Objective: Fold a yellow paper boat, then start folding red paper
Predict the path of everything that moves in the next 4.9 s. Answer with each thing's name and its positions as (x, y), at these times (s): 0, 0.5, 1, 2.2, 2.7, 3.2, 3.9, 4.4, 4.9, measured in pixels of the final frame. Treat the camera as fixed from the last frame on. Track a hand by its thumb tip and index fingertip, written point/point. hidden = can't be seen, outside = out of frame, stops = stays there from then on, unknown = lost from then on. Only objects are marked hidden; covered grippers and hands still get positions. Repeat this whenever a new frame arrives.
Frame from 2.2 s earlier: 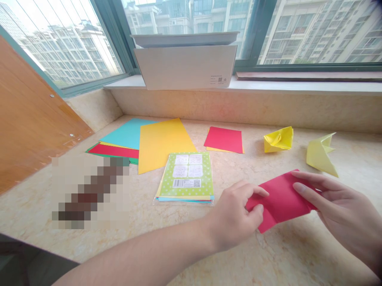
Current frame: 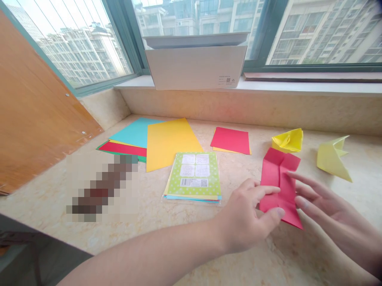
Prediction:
creased red origami paper: (281, 186) (291, 184) (279, 203) (272, 200) stops
green polka-dot origami paper pack: (194, 176) (191, 174) (205, 187) stops
left hand: (290, 217)/(281, 192) (231, 203)/(231, 200) (264, 275)/(243, 223) (281, 252)/(271, 221) (278, 249)/(269, 222) (278, 249)/(270, 222) (276, 247)/(270, 224) (276, 249)/(270, 224) (278, 252)/(269, 223)
right hand: (295, 202)/(285, 176) (295, 195)/(285, 187) (283, 212)/(275, 203) (282, 231)/(275, 219) unknown

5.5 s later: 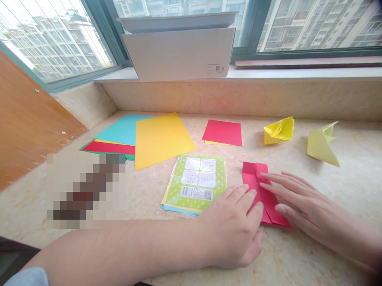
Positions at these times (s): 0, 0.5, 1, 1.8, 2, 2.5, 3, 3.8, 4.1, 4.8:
creased red origami paper: (262, 193) (262, 191) (265, 191) (265, 191) (264, 195) (262, 195) (261, 196) (269, 198) (281, 205) (286, 218)
left hand: (266, 237)/(261, 207) (266, 237)/(269, 205) (264, 236)/(267, 209) (270, 240)/(259, 210) (270, 238)/(257, 205) (271, 239)/(263, 204) (263, 236)/(267, 198) (265, 236)/(270, 202) (271, 241)/(281, 223) (293, 285)/(295, 253)
right hand: (275, 208)/(260, 185) (282, 224)/(263, 206) (277, 207)/(266, 197) (275, 187)/(269, 167) (277, 194)/(265, 184) (269, 208)/(256, 196) (274, 198)/(258, 187) (279, 195)/(263, 184) (283, 187)/(268, 182) (277, 182)/(270, 185)

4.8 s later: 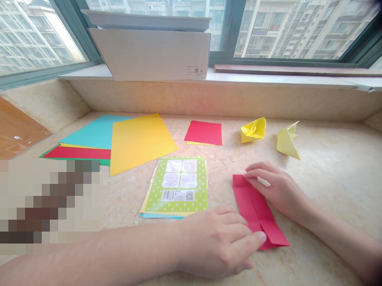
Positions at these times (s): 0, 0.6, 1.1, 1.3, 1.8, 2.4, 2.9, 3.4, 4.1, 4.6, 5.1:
creased red origami paper: (257, 210) (250, 201) stops
left hand: (259, 270)/(263, 240) (253, 259)/(248, 229) (251, 254)/(247, 220) (250, 254)/(247, 221) (250, 255)/(248, 221) (250, 255)/(246, 226) (250, 255)/(245, 225) stops
right hand: (250, 178)/(246, 181) (252, 201)/(239, 186) (251, 200)/(240, 180) (250, 200)/(240, 180) (250, 203)/(239, 179) (250, 204)/(239, 179) (250, 203)/(239, 178) (251, 203)/(240, 179) (254, 206)/(242, 180) stops

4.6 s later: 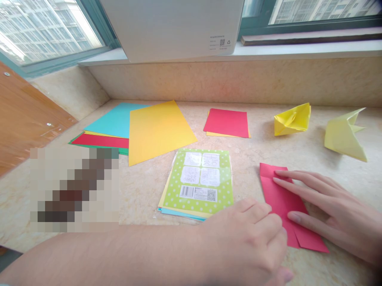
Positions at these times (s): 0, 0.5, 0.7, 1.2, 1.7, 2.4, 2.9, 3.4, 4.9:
left hand: (298, 281)/(279, 236) (298, 282)/(278, 236) (296, 279)/(278, 236) (298, 283)/(279, 236) (296, 278)/(290, 236) (296, 281)/(304, 251) (292, 280)/(304, 250) (290, 260)/(293, 240) (272, 231)/(298, 224)

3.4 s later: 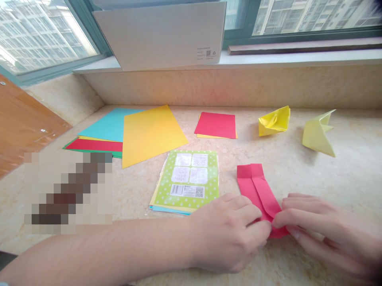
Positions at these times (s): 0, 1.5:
left hand: (266, 246)/(271, 229) (254, 222)/(276, 215)

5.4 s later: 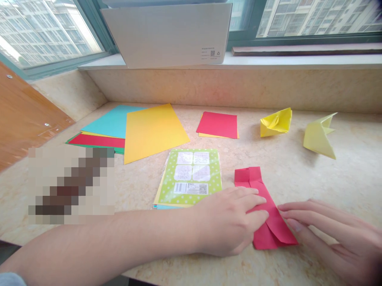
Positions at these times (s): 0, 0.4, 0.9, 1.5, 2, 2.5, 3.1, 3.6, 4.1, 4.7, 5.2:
left hand: (259, 233)/(267, 216) (257, 232)/(266, 215) (256, 232)/(267, 221) (256, 232)/(265, 221) (257, 233)/(266, 221) (256, 232)/(265, 220) (260, 233)/(272, 216) (261, 233)/(273, 218) (264, 233)/(272, 215) (263, 231)/(271, 212) (264, 231)/(276, 213)

